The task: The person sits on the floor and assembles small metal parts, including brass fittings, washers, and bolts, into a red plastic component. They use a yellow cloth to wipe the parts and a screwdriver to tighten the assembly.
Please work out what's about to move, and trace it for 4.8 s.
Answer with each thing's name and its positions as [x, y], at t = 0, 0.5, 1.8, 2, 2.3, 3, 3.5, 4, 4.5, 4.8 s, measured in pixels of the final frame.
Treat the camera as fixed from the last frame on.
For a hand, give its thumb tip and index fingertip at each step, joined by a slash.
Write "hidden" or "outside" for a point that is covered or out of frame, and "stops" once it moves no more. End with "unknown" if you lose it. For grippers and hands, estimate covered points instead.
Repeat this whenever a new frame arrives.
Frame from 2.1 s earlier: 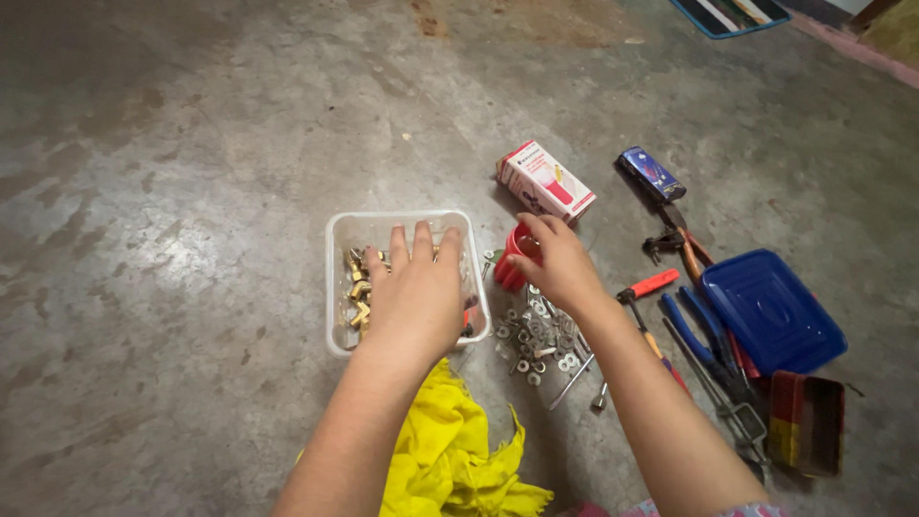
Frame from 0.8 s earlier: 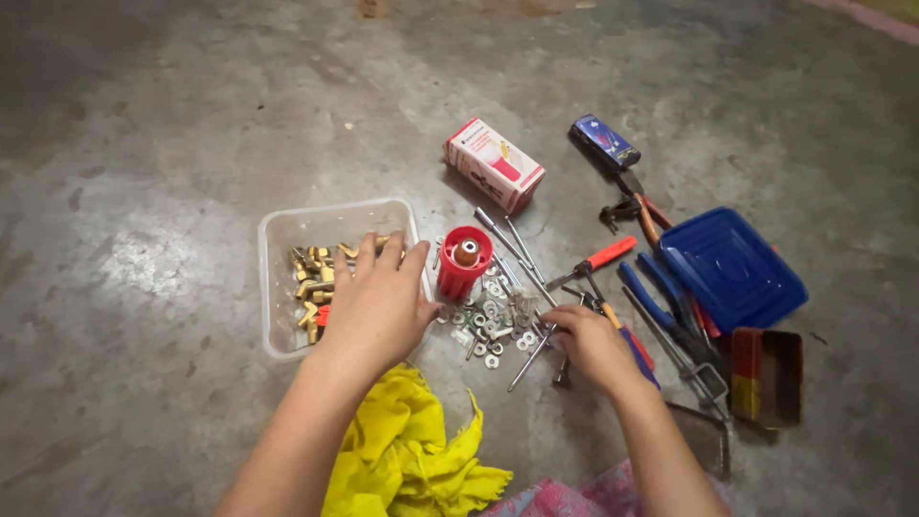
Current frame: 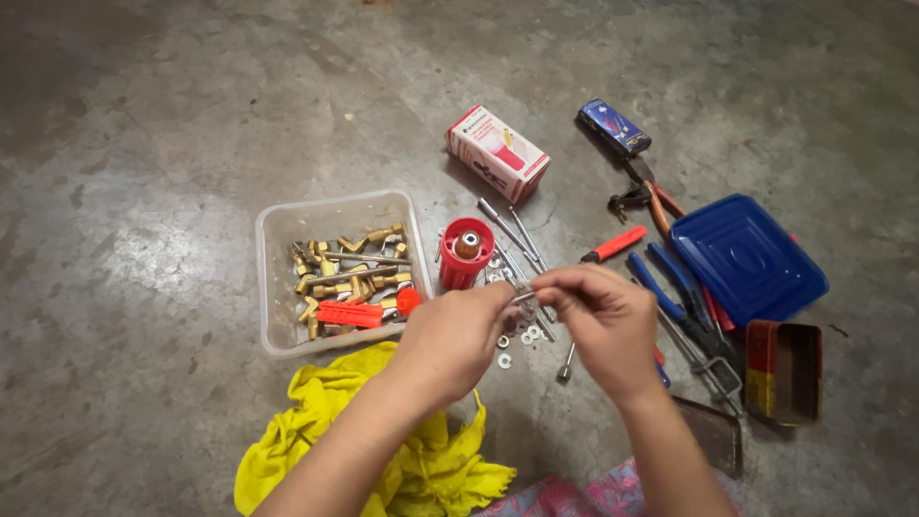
thin steel screwdriver shaft: [524, 297] [564, 286] [570, 324] [571, 326] [571, 322] [569, 321] [571, 325] [569, 328] [577, 301] [544, 262]
left hand: [510, 311]/[507, 310] [462, 280]/[460, 278] [448, 282]/[451, 279] [446, 283]/[451, 280] [446, 283]/[449, 280] [444, 282]/[451, 279] [444, 283]/[453, 279] [441, 284]/[452, 280] [441, 282]/[452, 279] [451, 279]/[451, 251]
right hand: [545, 292]/[540, 282] [619, 274]/[615, 266] [612, 304]/[613, 295] [608, 301]/[610, 292] [611, 302]/[613, 292] [611, 300]/[612, 291] [611, 302]/[611, 293] [604, 301]/[605, 292] [619, 286]/[621, 280] [608, 263]/[602, 258]

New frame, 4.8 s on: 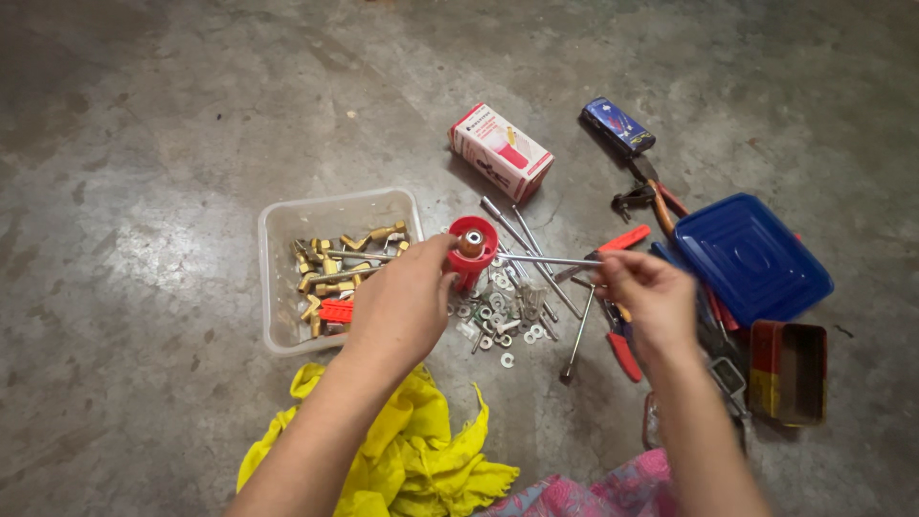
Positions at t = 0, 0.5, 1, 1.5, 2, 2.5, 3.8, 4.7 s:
thin steel screwdriver shaft: [546, 260] [450, 244] [429, 236] [435, 250] [440, 213] [500, 240] [512, 236] hidden
left hand: [453, 276]/[453, 249] [424, 245]/[431, 230] [411, 236]/[420, 221] [419, 257]/[432, 240] [393, 225]/[401, 211] [446, 248]/[460, 236] [470, 340]/[457, 309] [478, 350]/[470, 314]
right hand: [609, 261]/[604, 256] [526, 271]/[526, 257] [476, 287]/[477, 254] [472, 294]/[471, 263] [477, 288]/[483, 246] [564, 233]/[548, 227] [522, 250]/[524, 204] [519, 281]/[514, 210]

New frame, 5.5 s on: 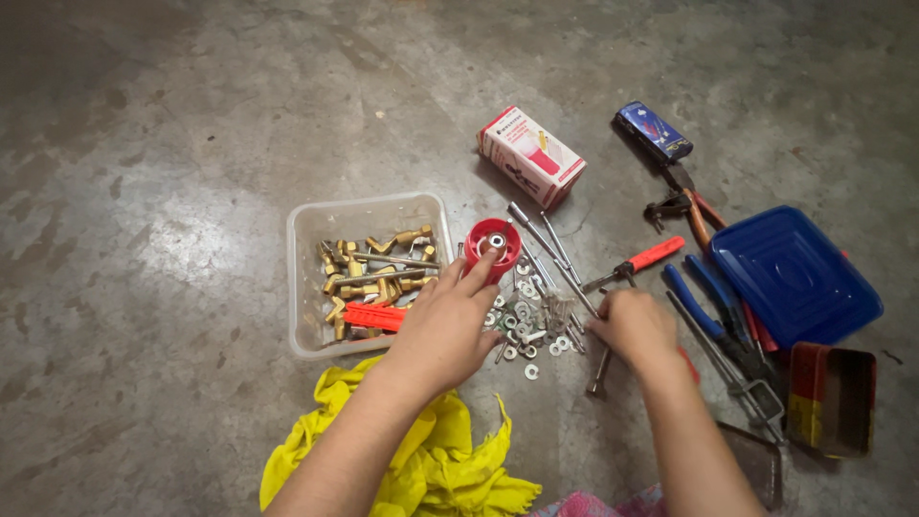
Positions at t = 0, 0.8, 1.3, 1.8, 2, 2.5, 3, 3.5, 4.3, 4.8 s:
steel shaft with socket end: [533, 231] [533, 231] [516, 209] hidden hidden outside [498, 304] [486, 294] [502, 256] [487, 255]
left hand: [496, 340]/[494, 289] [493, 301]/[490, 250] [476, 268]/[464, 204] [466, 272]/[479, 248] [481, 326]/[500, 301] [348, 277]/[382, 250] [484, 263]/[518, 230] [486, 298]/[481, 215] [412, 295]/[413, 254] [409, 293]/[413, 258]
right hand: [595, 325]/[605, 314] [559, 257]/[560, 247] [585, 204]/[593, 199] [532, 276]/[513, 253] [576, 323]/[543, 302] [568, 315]/[566, 296] [520, 306]/[526, 247] [521, 281]/[541, 259] [550, 250]/[556, 238] [524, 252]/[514, 233]

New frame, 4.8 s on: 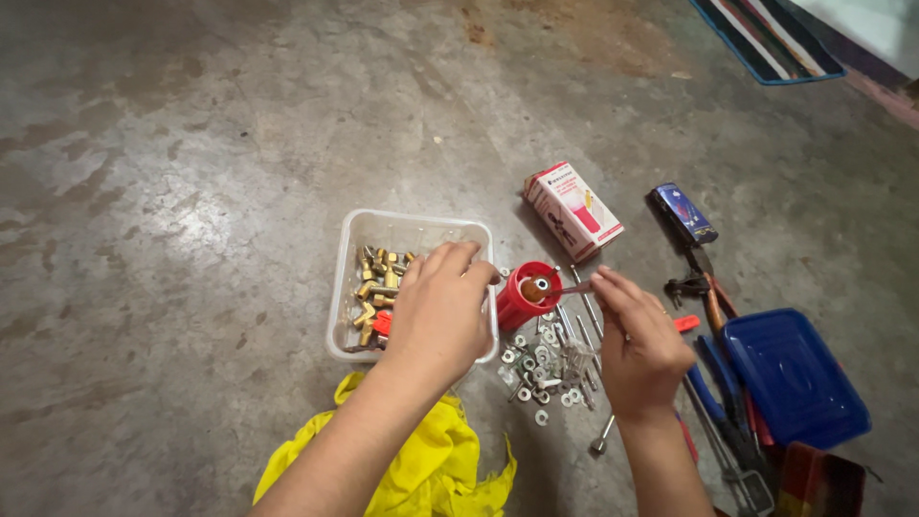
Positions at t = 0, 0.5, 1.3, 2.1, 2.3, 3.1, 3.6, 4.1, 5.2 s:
thin steel screwdriver shaft: hidden hidden [586, 341] [526, 305] [513, 287] [591, 293] [579, 296] [566, 295] hidden
left hand: [479, 307]/[489, 275] [477, 303]/[491, 275] [482, 302]/[493, 276] [517, 284]/[510, 304] [479, 247]/[475, 270] [464, 256]/[476, 251] [471, 261]/[480, 255] stops
right hand: [603, 293]/[602, 274] [616, 298]/[609, 249] [596, 359]/[601, 358] [535, 325]/[543, 306] [554, 318]/[556, 296] [628, 282]/[626, 277] [604, 285]/[602, 283] [586, 298]/[574, 273] [622, 298]/[634, 300]

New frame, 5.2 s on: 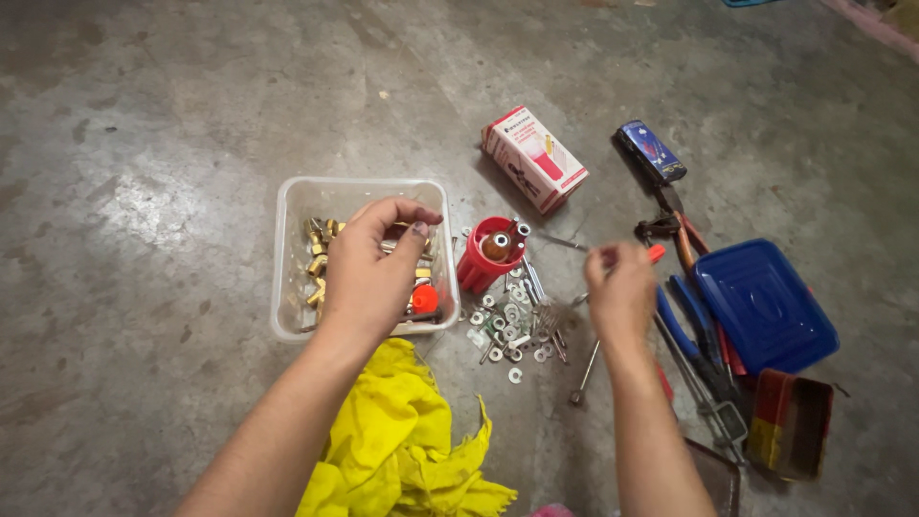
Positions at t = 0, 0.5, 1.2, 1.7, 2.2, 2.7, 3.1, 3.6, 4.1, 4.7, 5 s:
thin steel screwdriver shaft: [561, 243] [562, 258] [515, 226] [515, 225] [519, 231] [512, 230] [509, 222] stops
thin steel screwdriver shaft: [536, 280] [536, 280] [536, 280] [536, 280] [536, 280] [536, 280] [536, 280] [537, 288] [562, 271] [528, 239] [438, 232]
left hand: [422, 229]/[431, 220] [466, 269]/[475, 236] [440, 231]/[459, 235] [411, 242]/[435, 220] [418, 239]/[435, 217] [423, 239]/[438, 216] [422, 239]/[437, 217] [421, 238]/[438, 218] [417, 242]/[434, 223] [465, 265]/[476, 264] [436, 228]/[438, 228]
right hand: [590, 249]/[602, 251] [640, 207]/[634, 208] [602, 216]/[592, 216] [560, 224]/[568, 218] [551, 228]/[559, 220] [544, 232]/[544, 209] [558, 266]/[522, 211] [537, 300]/[551, 296] [556, 282]/[566, 280] [556, 236]/[567, 217] [505, 261]/[514, 247]

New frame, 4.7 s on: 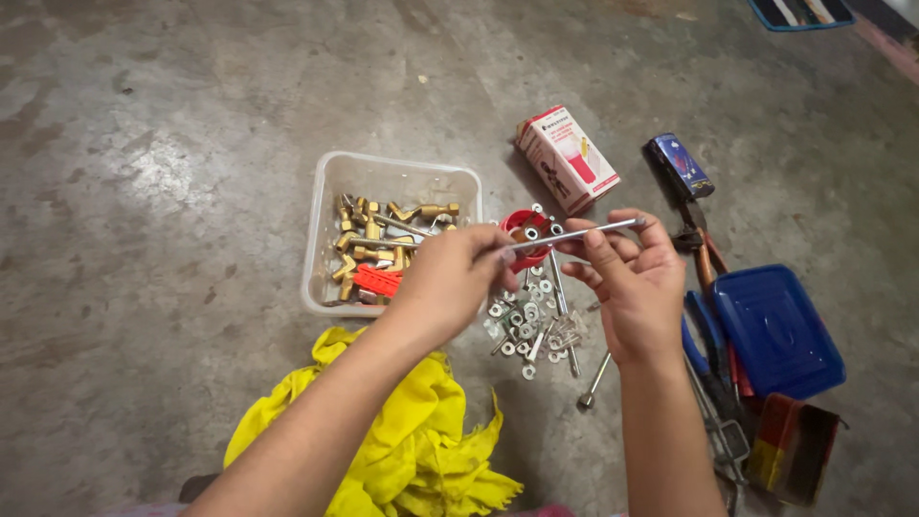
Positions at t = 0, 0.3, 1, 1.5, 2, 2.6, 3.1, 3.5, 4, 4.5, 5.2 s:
thin steel screwdriver shaft: [570, 236] [486, 219] [536, 225] [546, 228] [542, 226] [542, 214] [527, 209] [541, 216] [540, 207] [534, 210] [526, 215]
left hand: [505, 255]/[514, 255] [485, 214]/[485, 215] [496, 224]/[487, 213] [489, 231]/[488, 215] [488, 232]/[488, 216] [488, 233]/[487, 218] [491, 236]/[489, 220] [490, 236]/[488, 218] [490, 237]/[488, 219] [487, 230]/[488, 208] [493, 238]/[488, 208]
right hand: [598, 236]/[610, 219] [546, 255]/[558, 242] [559, 239]/[576, 228] [567, 232]/[581, 216] [566, 235]/[564, 205] [553, 239]/[574, 175] [533, 260]/[549, 173] [557, 219]/[547, 199] [563, 199]/[552, 167] [527, 193]/[524, 158] [580, 371]/[593, 366]

